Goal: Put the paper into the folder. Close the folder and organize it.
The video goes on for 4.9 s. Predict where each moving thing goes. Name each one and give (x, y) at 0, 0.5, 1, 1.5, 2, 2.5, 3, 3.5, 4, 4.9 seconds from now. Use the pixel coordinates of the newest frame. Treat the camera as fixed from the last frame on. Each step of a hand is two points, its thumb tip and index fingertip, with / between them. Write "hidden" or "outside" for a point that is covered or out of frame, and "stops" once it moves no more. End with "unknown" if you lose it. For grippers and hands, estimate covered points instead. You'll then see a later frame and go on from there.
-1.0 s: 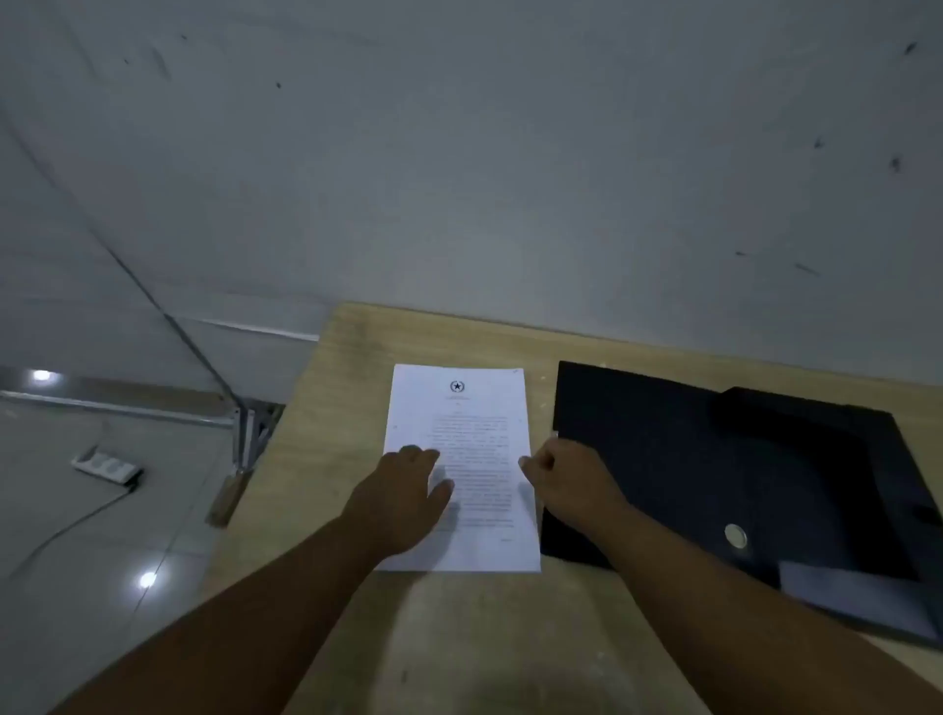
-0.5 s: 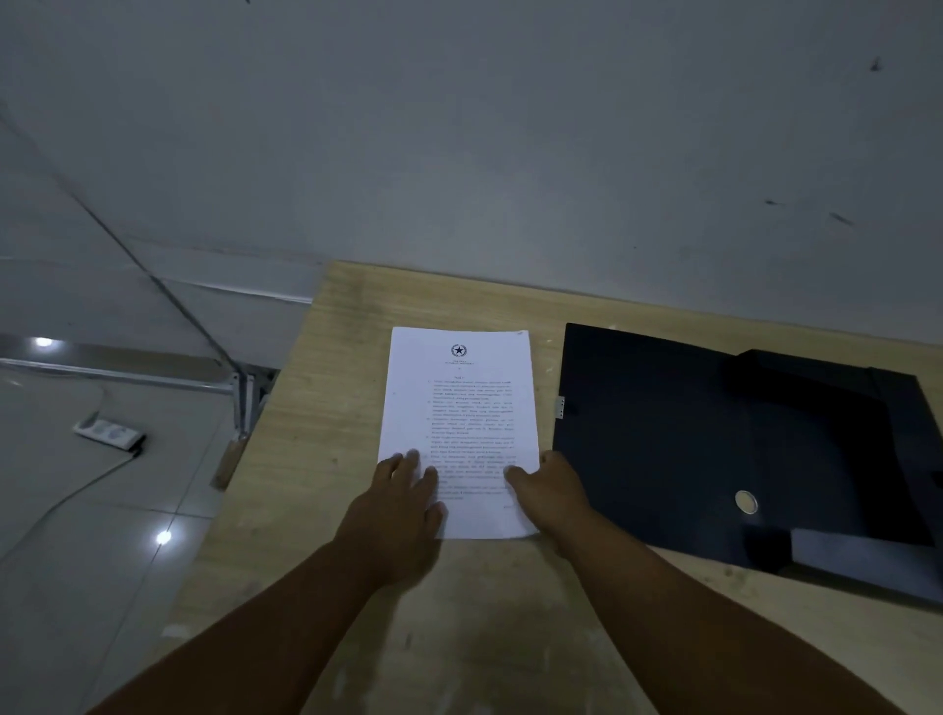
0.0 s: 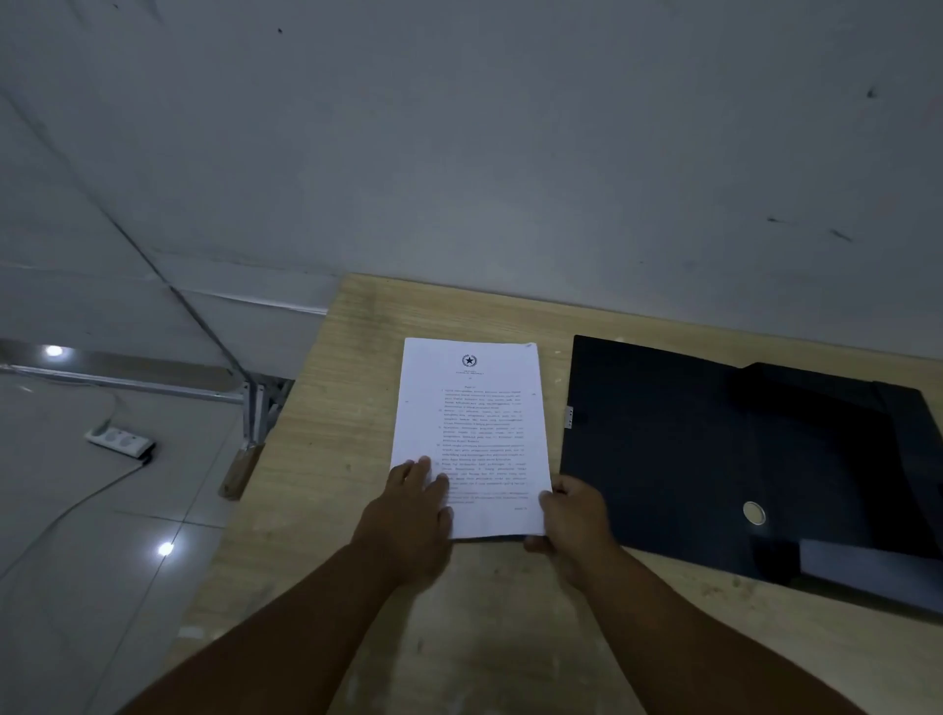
stack of white printed papers: (470, 435) (543, 418) (679, 429) (699, 448) (709, 466) (737, 460) (718, 452) (721, 443) stops
black document folder: (748, 466) (748, 466) (748, 466) (740, 470) (718, 466) (646, 447) (633, 440) (654, 441) (637, 438) (709, 426)
left hand: (450, 504)/(440, 477) (474, 454)/(472, 423) (615, 458)/(622, 412) (653, 482)/(649, 436) (665, 505)/(664, 454) (699, 477)/(694, 441) (699, 471)/(692, 450) (565, 460)/(541, 453) (514, 471)/(462, 456) (594, 353)/(615, 387)
right hand: (545, 502)/(530, 488) (626, 501)/(607, 482) (786, 501)/(768, 483) (914, 528)/outside (905, 518)/outside (826, 501)/(862, 473) (780, 500)/(821, 456) (682, 466)/(687, 429) (522, 507)/(536, 461) (641, 349)/(602, 378)

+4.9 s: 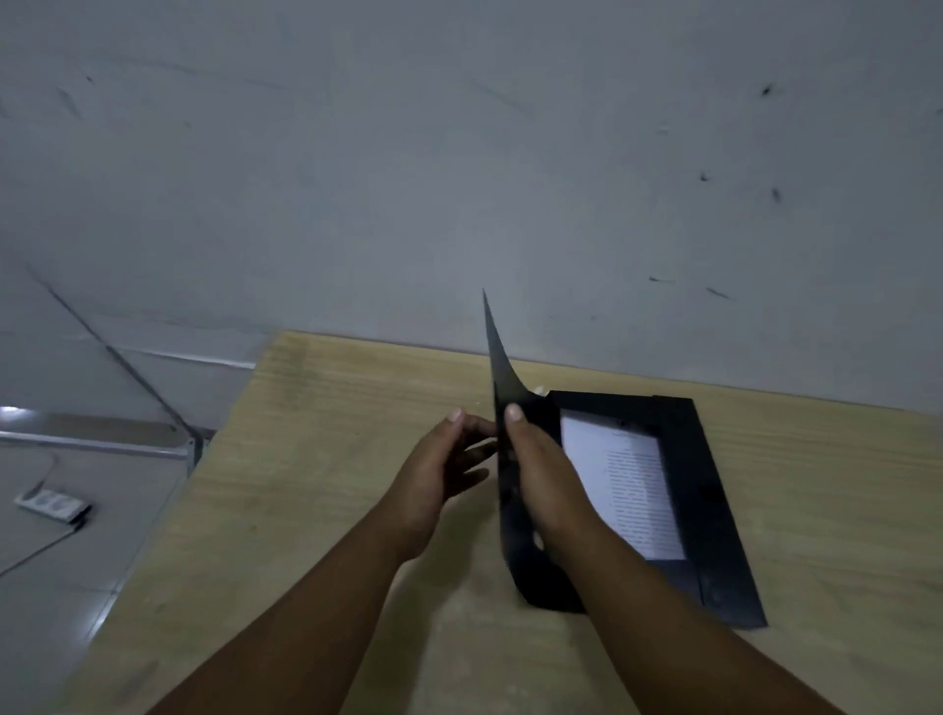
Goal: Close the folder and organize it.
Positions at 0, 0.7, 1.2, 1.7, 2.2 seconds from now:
black document folder: (567, 479) (667, 491) (656, 500) (651, 500) (617, 490)
left hand: (463, 412)/(496, 442) (658, 542)/(618, 480) (656, 564)/(621, 495) (651, 566)/(617, 494) (601, 540)/(550, 477)
right hand: (505, 407)/(477, 435) (744, 490)/(741, 493) (723, 504)/(727, 505) (715, 504)/(712, 493) (666, 521)/(670, 500)

